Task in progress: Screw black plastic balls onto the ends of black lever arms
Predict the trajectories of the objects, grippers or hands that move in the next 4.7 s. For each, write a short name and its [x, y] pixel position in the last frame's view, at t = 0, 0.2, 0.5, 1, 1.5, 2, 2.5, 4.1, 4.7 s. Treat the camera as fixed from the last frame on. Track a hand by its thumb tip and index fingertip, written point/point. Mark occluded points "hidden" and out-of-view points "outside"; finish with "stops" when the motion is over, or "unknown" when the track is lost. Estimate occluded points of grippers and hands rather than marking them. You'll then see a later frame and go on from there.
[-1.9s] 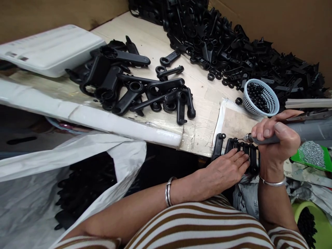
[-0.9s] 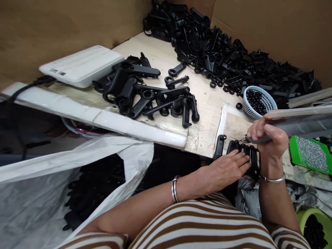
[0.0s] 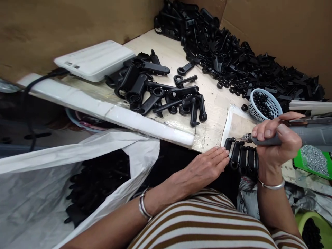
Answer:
grey electric screwdriver: [298, 136] [298, 136] [293, 136] [289, 132] [280, 128] [295, 124] hidden outside hidden
bunch of black lever arms with balls: [242, 156] [242, 156] [242, 156] [242, 156] [242, 156] [242, 156] [242, 156] [250, 150] [249, 148]
left hand: [222, 165]/[229, 160] [223, 164]/[229, 160] [223, 164]/[229, 160] [224, 164]/[230, 160] [223, 164]/[229, 160] [222, 166]/[229, 160] [237, 157]/[245, 139] [265, 141]/[256, 141] [259, 132]/[250, 132]
right hand: [276, 126]/[284, 119] [277, 125]/[279, 127] [271, 126]/[269, 137] [263, 124]/[273, 120] [256, 122]/[263, 125] [259, 123]/[265, 116] unknown

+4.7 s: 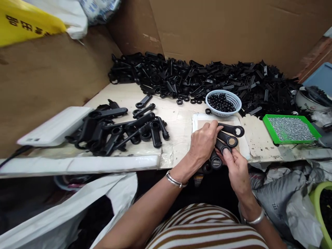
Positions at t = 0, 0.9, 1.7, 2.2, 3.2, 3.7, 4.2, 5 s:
bunch of black lever arms with balls: [222, 144] [211, 134] [137, 161] [56, 191] outside hidden hidden hidden
left hand: [220, 126]/[216, 129] [200, 116]/[200, 120] unknown
right hand: [224, 150]/[218, 145] [222, 144]/[219, 134] [203, 161]/[204, 156] [153, 189]/[154, 180] [95, 231]/[107, 231] [170, 147]/[174, 151] [150, 128]/[152, 114] [176, 134]/[169, 127]

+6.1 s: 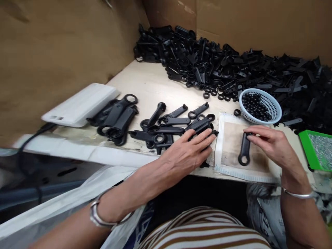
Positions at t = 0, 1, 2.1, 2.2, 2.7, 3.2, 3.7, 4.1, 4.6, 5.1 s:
black lever arm: [245, 149] [289, 181] [279, 180] stops
black lever arm: hidden [263, 163] [267, 180] stops
black lever arm: hidden hidden hidden hidden [221, 142] [246, 163] [255, 173] [256, 177] stops
black lever arm: hidden hidden hidden hidden [216, 153] [215, 140] [215, 147] [213, 146] [220, 150] [245, 162]
left hand: [198, 151]/[210, 149] [245, 163]/[245, 165] [241, 163]/[238, 154] [213, 144]/[214, 129] [212, 145]/[215, 138] [210, 141]/[212, 136] [210, 145]/[209, 143] [208, 149]/[207, 147] [211, 149]/[215, 149] [216, 161]/[215, 156]
right hand: [247, 137]/[241, 133] [285, 167]/[275, 159] [276, 186]/[270, 173] [271, 181]/[265, 169] [226, 152]/[220, 142] [252, 150]/[247, 151] [256, 157]/[251, 160] [268, 158]/[260, 156] [248, 163]/[240, 151] [254, 178]/[247, 168]

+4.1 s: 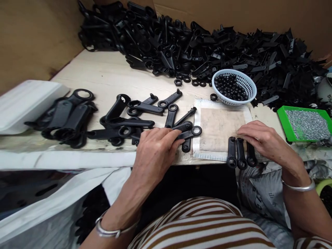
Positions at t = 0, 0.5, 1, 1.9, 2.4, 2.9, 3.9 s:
black lever arm: [189, 133] [191, 135] [219, 144] [219, 147] [222, 144] [234, 143] [234, 143]
black lever arm: [186, 142] [186, 142] [186, 136] [214, 156] [218, 157] [218, 147] [218, 147]
black lever arm: hidden hidden hidden [171, 140] [171, 140] [177, 144] [205, 134]
left hand: [182, 137]/[182, 136] [180, 136]/[186, 135] [187, 147]/[187, 142] [216, 131]/[209, 138] [212, 134]/[210, 141] [177, 138]/[178, 136] [209, 138]/[209, 136]
right hand: [244, 137]/[237, 136] [222, 144]/[213, 133] [231, 157]/[221, 148] [218, 165]/[217, 153] [222, 161]/[219, 149] [245, 155]/[242, 146] [253, 154]/[249, 145]

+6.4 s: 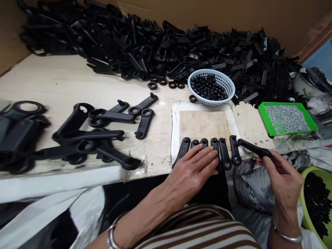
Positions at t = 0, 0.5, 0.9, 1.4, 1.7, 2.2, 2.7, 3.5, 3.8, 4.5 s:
black lever arm: [247, 149] [255, 145] [250, 146] [243, 148] [243, 147] stops
left hand: [216, 170]/[219, 162] [220, 170]/[228, 163] [227, 170]/[234, 163] [231, 168]/[239, 158] [235, 170]/[240, 158] [238, 172]/[238, 160] [214, 164]/[215, 156] [190, 90]/[191, 87] unknown

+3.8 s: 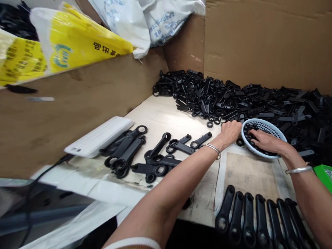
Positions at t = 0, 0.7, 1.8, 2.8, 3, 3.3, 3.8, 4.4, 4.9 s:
handful of black plastic balls: hidden [279, 142] [253, 171] stops
black plastic ball: hidden hidden [287, 189] [280, 188] [280, 187] [293, 182] [308, 194] [299, 199] [292, 200]
right hand: [249, 139]/[247, 137] [263, 146]/[261, 144] [295, 183]/[287, 181] [282, 188]/[273, 184] [281, 187]/[275, 186] [295, 184]/[287, 178] [315, 199]/[304, 187] [301, 202]/[292, 194] [298, 205]/[289, 200]

